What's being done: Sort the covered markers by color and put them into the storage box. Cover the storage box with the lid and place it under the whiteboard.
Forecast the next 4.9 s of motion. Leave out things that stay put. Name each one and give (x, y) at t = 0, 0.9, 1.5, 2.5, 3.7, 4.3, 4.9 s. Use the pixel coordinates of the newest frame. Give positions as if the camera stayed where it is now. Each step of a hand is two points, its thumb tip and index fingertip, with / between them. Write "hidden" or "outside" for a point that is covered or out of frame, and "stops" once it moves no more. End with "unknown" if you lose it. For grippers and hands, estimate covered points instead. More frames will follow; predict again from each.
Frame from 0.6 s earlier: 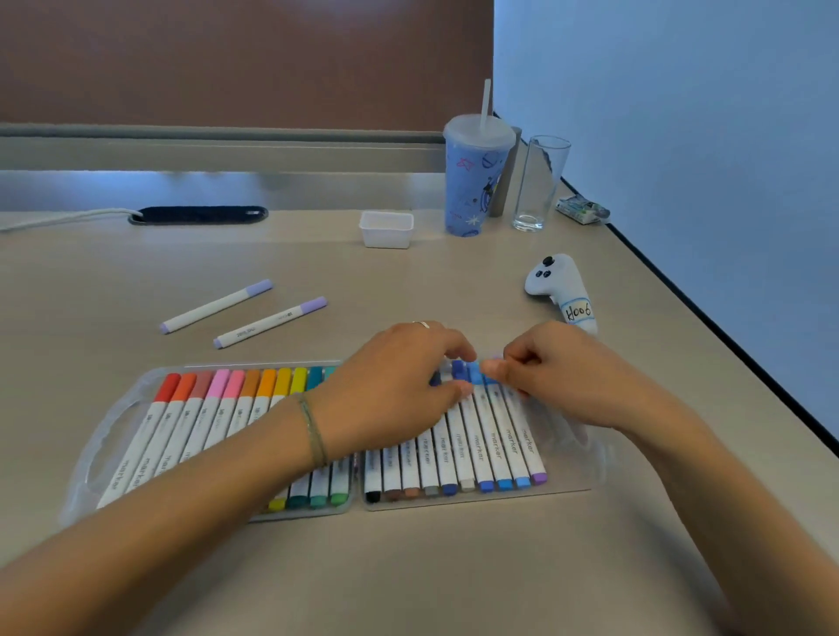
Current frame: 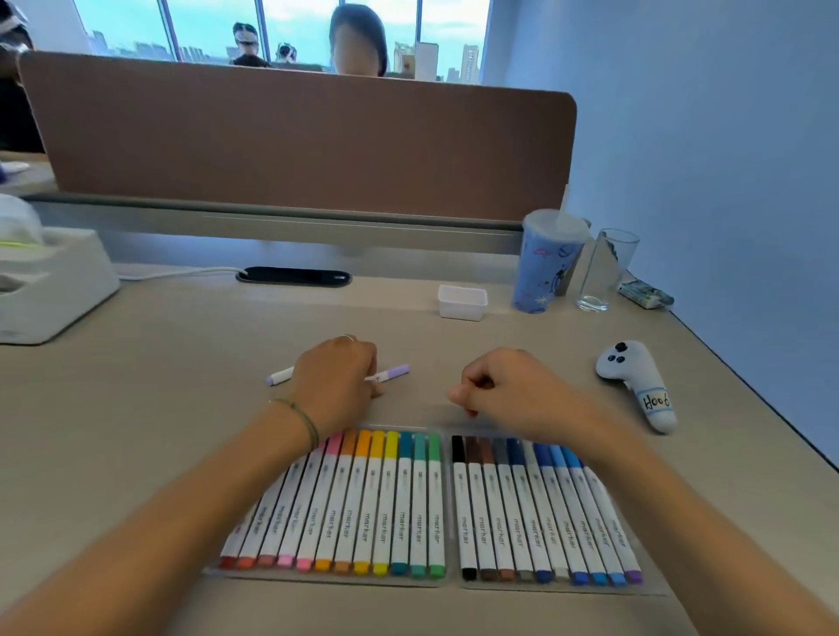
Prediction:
white marker with lavender cap: (361, 382) (249, 363) (385, 394) (627, 518) stops
white marker with lavender cap: (291, 372) (316, 365) (435, 360) (648, 484) (627, 508) (626, 501) (638, 507)
left hand: (387, 381)/(370, 373) (256, 350)/(262, 357) (392, 384)/(384, 325) (649, 496)/(611, 427) (643, 549)/(618, 455) (601, 525)/(599, 458) (240, 523)/(222, 485)
right hand: (447, 388)/(472, 417) (307, 351)/(321, 369) (432, 358)/(419, 372) (651, 471)/(679, 511) (634, 485)/(637, 486) (655, 496)/(661, 504) (461, 497)/(451, 460)

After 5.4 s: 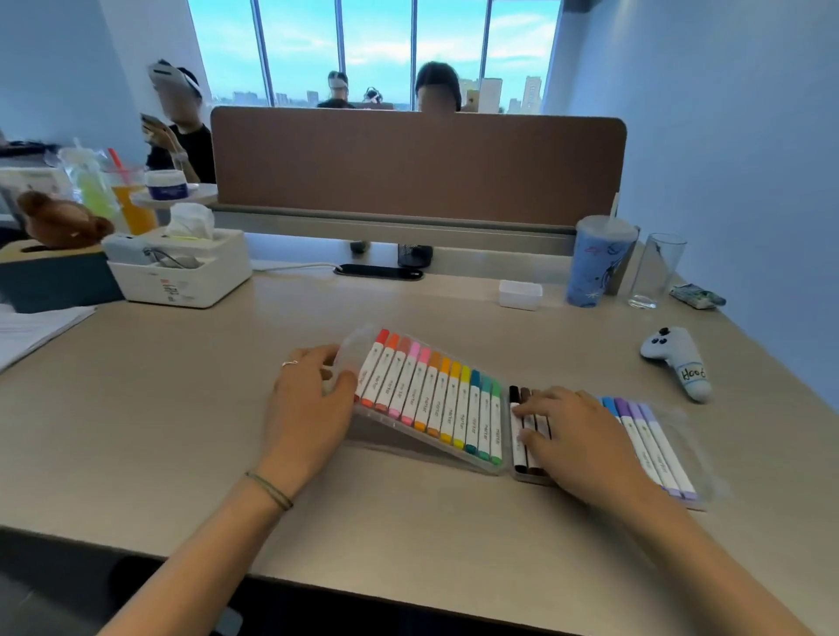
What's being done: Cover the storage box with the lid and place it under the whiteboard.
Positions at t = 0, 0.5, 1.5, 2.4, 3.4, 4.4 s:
clear plastic marker case: (506, 426) (593, 416) (593, 441) (567, 350) (566, 343) (583, 317)
left hand: (348, 366)/(346, 349) (607, 297)/(609, 266) (734, 486)/(710, 393) (551, 283)/(547, 266) (542, 275)/(533, 264) (521, 368)/(488, 328)
right hand: (524, 420)/(512, 398) (691, 430)/(670, 413) (696, 454)/(714, 469) (581, 264)/(598, 262) (610, 293)/(635, 265) (622, 304)/(667, 277)

